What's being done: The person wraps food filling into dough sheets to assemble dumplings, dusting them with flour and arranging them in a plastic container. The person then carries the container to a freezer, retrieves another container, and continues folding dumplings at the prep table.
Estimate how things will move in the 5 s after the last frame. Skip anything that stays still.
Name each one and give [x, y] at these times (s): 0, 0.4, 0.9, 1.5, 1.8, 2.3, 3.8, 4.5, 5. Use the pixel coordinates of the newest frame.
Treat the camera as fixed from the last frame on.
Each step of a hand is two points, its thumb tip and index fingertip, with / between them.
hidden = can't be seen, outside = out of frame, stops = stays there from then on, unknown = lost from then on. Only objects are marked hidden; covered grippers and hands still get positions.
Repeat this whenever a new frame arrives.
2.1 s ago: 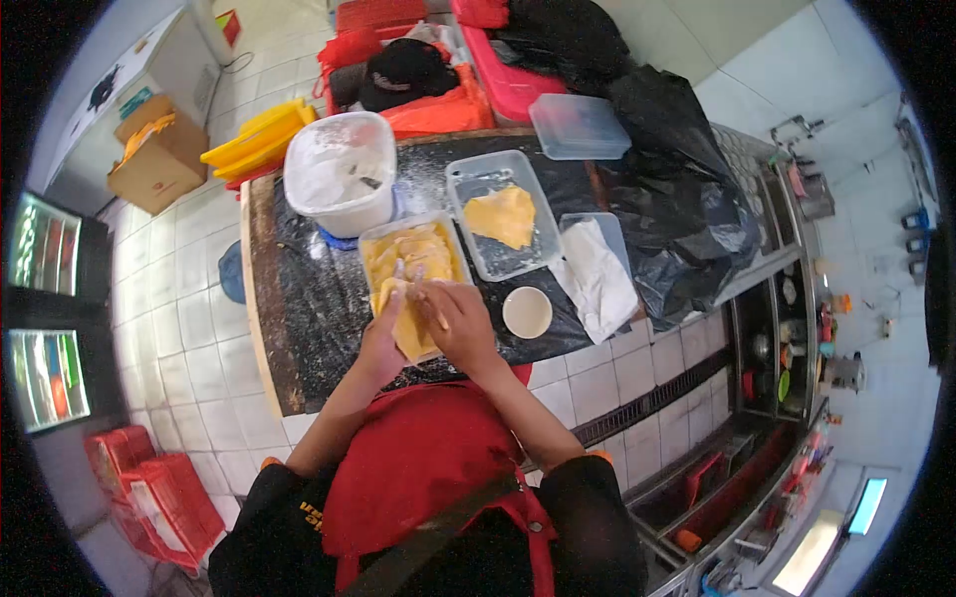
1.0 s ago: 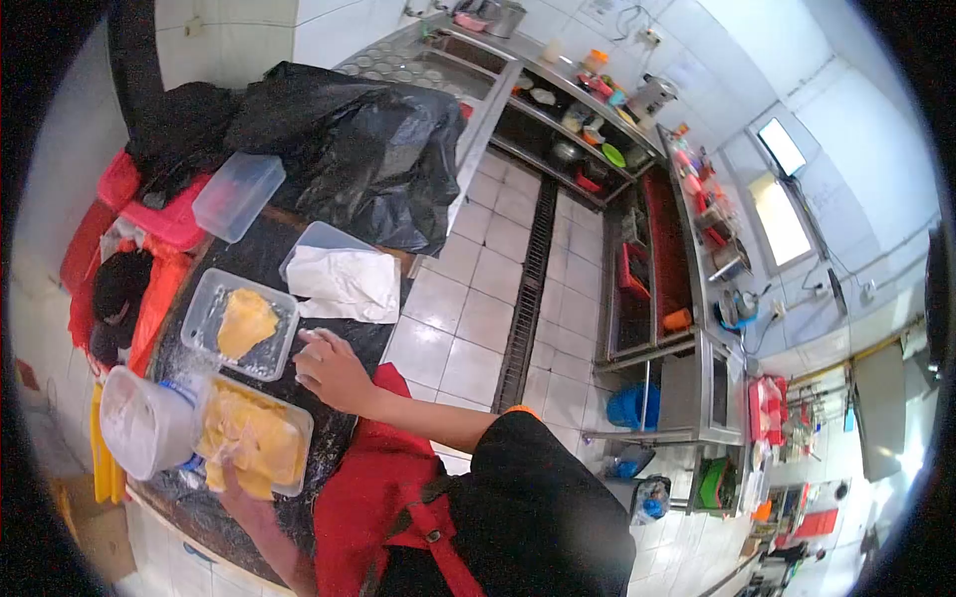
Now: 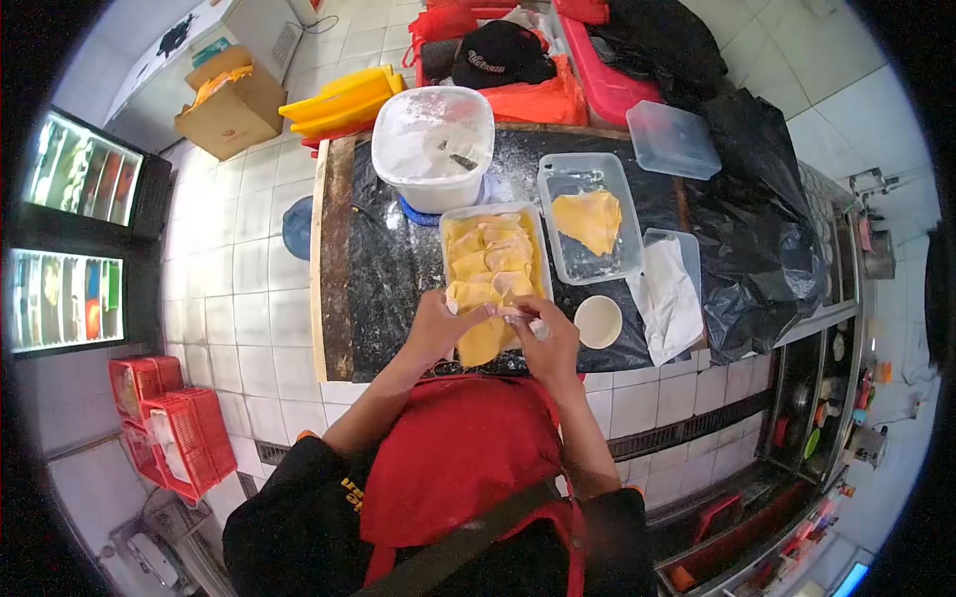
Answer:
stack of yellow dough sheets: [472, 303] [462, 363] [471, 342] [368, 329] [347, 317] [349, 309] [343, 298] [330, 278] [400, 270]
metal spoon with dark handle: [459, 160] [459, 160] [459, 160] [435, 132] [423, 118] [447, 149] [521, 149] [448, 161] [448, 161]
folded yellow dumpling: [484, 331] [498, 331] [484, 303] [487, 312] [487, 312] [487, 312] hidden hidden hidden
left hand: [493, 309]/[488, 297] [485, 353]/[483, 342] [472, 347]/[477, 333] [350, 308]/[342, 266] [327, 296]/[332, 279] [321, 296]/[329, 272] [319, 296]/[331, 269] [299, 274]/[314, 241] [369, 258]/[404, 215]
right hand: [511, 318]/[518, 301] [505, 312]/[509, 293] [498, 297]/[500, 273] [427, 123]/[436, 116] [409, 115]/[416, 114] [464, 130]/[461, 138] [576, 163]/[575, 158] [595, 221]/[588, 193] [609, 212]/[610, 165]

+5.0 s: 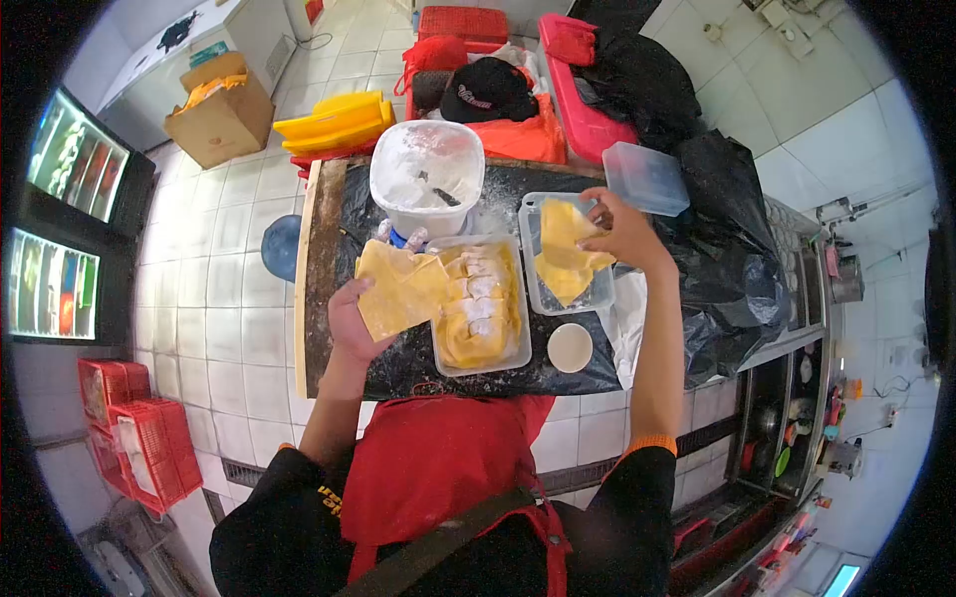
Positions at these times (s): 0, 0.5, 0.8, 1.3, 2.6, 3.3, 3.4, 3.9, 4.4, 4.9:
stack of yellow dough sheets: [394, 291] [382, 301] [427, 292] [442, 280] [452, 280] [452, 288] [451, 292] [446, 343] [416, 321] [445, 305]
small pile of yellow dough sheets: [568, 248] [556, 273] [534, 258] [462, 286] hidden hidden hidden hidden hidden hidden
folded yellow dumpling: hidden hidden hidden hidden hidden [467, 303] [468, 305] [469, 296] [447, 264] hidden
left hand: [368, 278]/[400, 240] [358, 289]/[382, 262] [405, 266]/[434, 253] [441, 259]/[467, 249] [473, 297]/[467, 274] [472, 299]/[466, 281] [472, 306]/[466, 286] [457, 323]/[457, 306] [388, 288]/[417, 279] [430, 280]/[459, 272]
right hand: [585, 245]/[588, 203] [569, 273]/[569, 242] [542, 269]/[543, 224] [472, 276]/[475, 248] [510, 317]/[509, 288] [494, 310]/[502, 295] [494, 307]/[501, 288] [477, 270]/[481, 253] [460, 253]/[467, 232] [464, 299]/[469, 283]

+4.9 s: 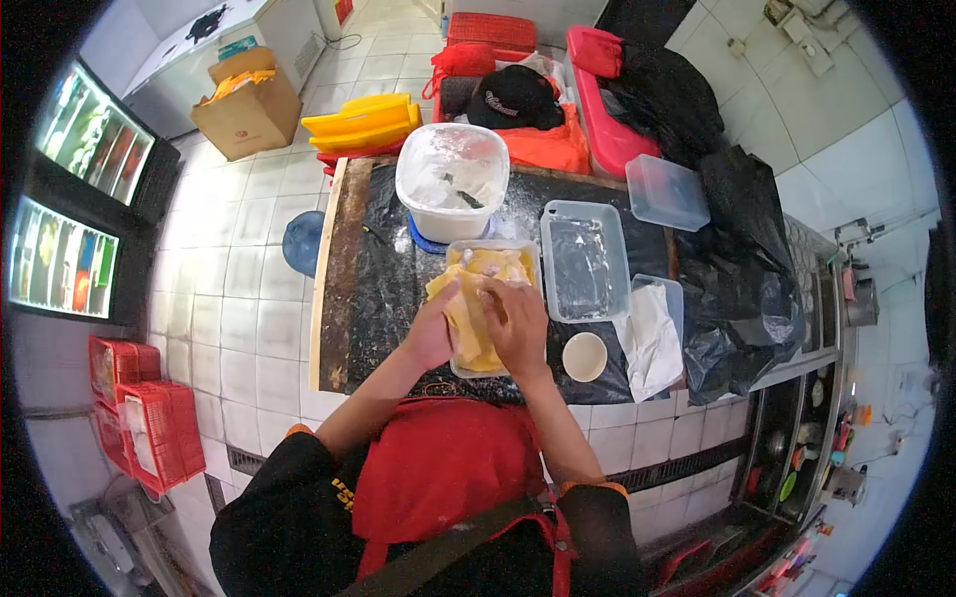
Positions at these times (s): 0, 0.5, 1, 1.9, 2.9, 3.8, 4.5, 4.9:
stack of yellow dough sheets: [463, 306] [455, 308] [454, 299] [461, 295] [461, 355] [427, 345] [423, 340] [448, 307]
folded yellow dumpling: hidden hidden hidden hidden [487, 335] [473, 275] [479, 267] hidden
left hand: [450, 280]/[479, 274] [436, 277]/[470, 265] [431, 276]/[466, 263] [483, 306]/[480, 291] [480, 316]/[484, 315] [457, 321]/[456, 306] [459, 308]/[447, 307] [428, 273]/[455, 269]
right hand: [483, 301]/[489, 285] [483, 315]/[488, 306] [474, 316]/[483, 304] [571, 366]/[582, 358] [500, 322]/[506, 306] [482, 271]/[486, 246] [490, 265]/[497, 239] [482, 295]/[492, 268]

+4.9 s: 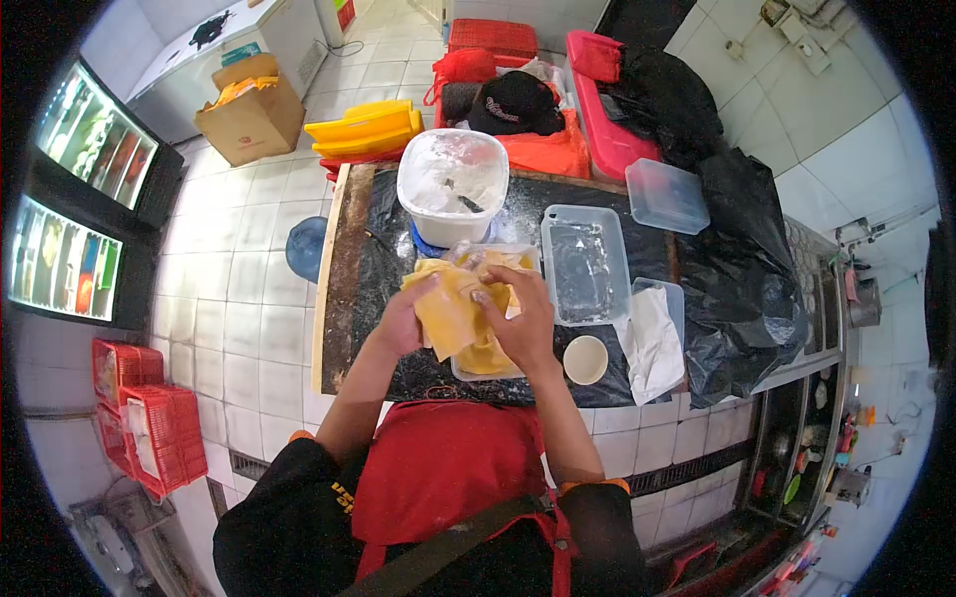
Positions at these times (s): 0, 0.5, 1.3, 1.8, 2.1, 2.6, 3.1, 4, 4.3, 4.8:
stack of yellow dough sheets: [448, 309] [477, 301] [477, 307] [491, 318] [476, 290] [472, 303] [479, 322] [442, 352] [442, 355] [460, 327]
folded yellow dumpling: hidden hidden hidden hidden hidden [495, 311] [499, 328] [476, 299] [483, 292] hidden
left hand: [429, 276]/[456, 272] [466, 279]/[487, 273] [488, 299]/[494, 289] [498, 302]/[497, 287] [498, 304]/[496, 286] [500, 317]/[495, 294] [499, 315]/[499, 305] [463, 330]/[457, 298] [463, 326]/[453, 289] [437, 293]/[460, 286]
right hand: [482, 297]/[491, 270] [504, 312]/[515, 302] [506, 313]/[519, 301] [526, 323]/[543, 305] [569, 367]/[587, 358] [519, 324]/[527, 303] [520, 325]/[530, 303] [482, 291]/[491, 275] [491, 287]/[501, 269] [483, 315]/[493, 291]

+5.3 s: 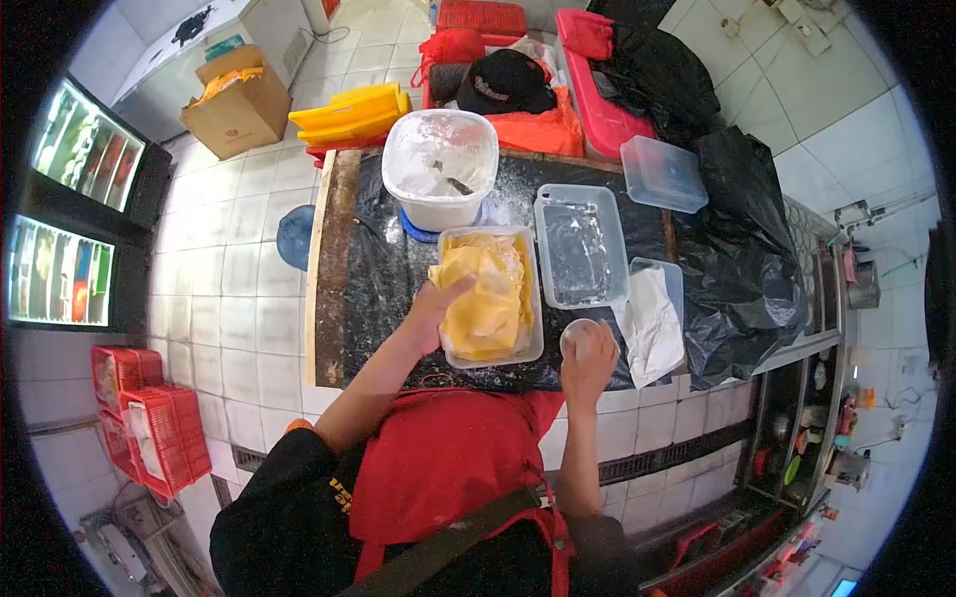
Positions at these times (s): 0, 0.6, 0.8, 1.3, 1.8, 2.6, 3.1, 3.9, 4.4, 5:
stack of yellow dough sheets: [475, 303] [473, 291] [468, 291] [446, 362] [486, 361] [554, 358] [574, 349] [522, 363] [508, 374] [433, 393]
folded yellow dumpling: hidden [490, 303] [485, 317] [473, 332] [472, 313] hidden hidden hidden hidden hidden
folded yellow dumpling: hidden hidden hidden hidden hidden hidden hidden [545, 378] [532, 388] [462, 357]
left hand: [472, 276]/[480, 269] [502, 304]/[497, 280] [494, 304]/[491, 284] [454, 335]/[453, 330] [461, 344]/[454, 302] [531, 324]/[544, 303] [560, 339]/[575, 319] [541, 363]/[528, 348] [534, 377]/[521, 357] [470, 390]/[464, 370]
right hand: [570, 336]/[583, 327] [515, 311]/[521, 285] [514, 319]/[524, 296] [485, 315]/[491, 294] [473, 301]/[481, 275] [584, 340]/[588, 328] [605, 323]/[614, 318] [588, 357]/[584, 341] [554, 376]/[553, 352] [479, 332]/[489, 316]

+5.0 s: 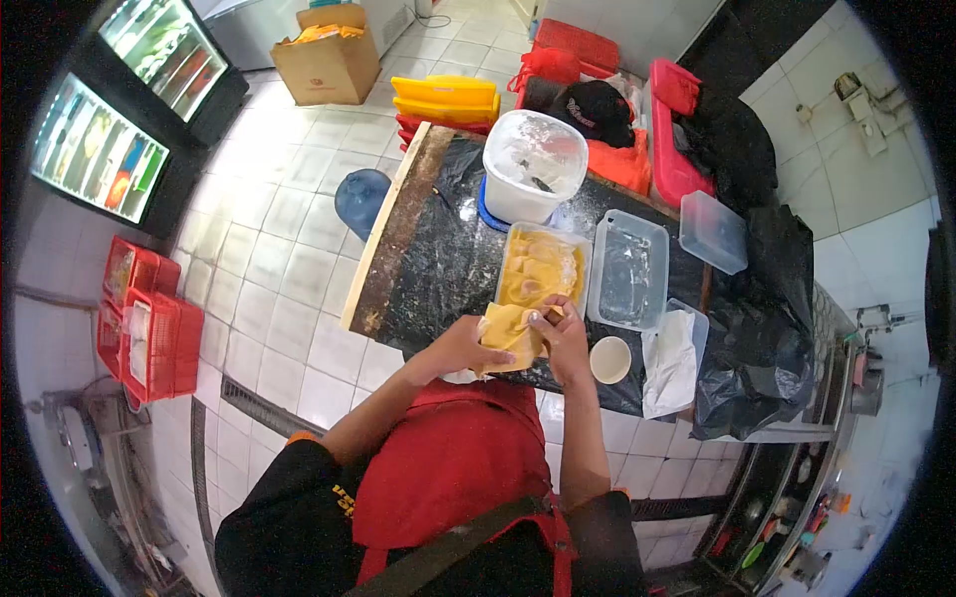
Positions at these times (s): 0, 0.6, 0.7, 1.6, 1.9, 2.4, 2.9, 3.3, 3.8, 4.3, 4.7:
stack of yellow dough sheets: [475, 358] [438, 326] [433, 332] [363, 333] [359, 299] [372, 291] [378, 284] [393, 275] [391, 280] [465, 277] [516, 292]
metal spoon with dark handle: [536, 181] [536, 181] [536, 181] [522, 151] [517, 140] [557, 154] [582, 280] [574, 268] [597, 161] stops
folded yellow dumpling: [511, 333] [519, 305] [519, 308] hidden hidden hidden hidden hidden hidden hidden hidden
left hand: [512, 362]/[509, 345] [500, 343]/[505, 325] [497, 348]/[490, 335] [351, 324]/[323, 288] [352, 295]/[334, 271] [362, 277]/[350, 259] [364, 272]/[373, 261] [373, 257]/[390, 250] [375, 268]/[393, 258] [454, 256]/[471, 249] [526, 293]/[523, 281]
right hand: [532, 315]/[543, 304] [531, 301]/[543, 285] [532, 302]/[543, 285] [527, 172]/[518, 165] [514, 140]/[519, 133] [586, 149]/[583, 154] [607, 284]/[606, 282] [595, 282]/[596, 279] [634, 197]/[646, 183] [599, 366]/[610, 360] [539, 313]/[545, 281]

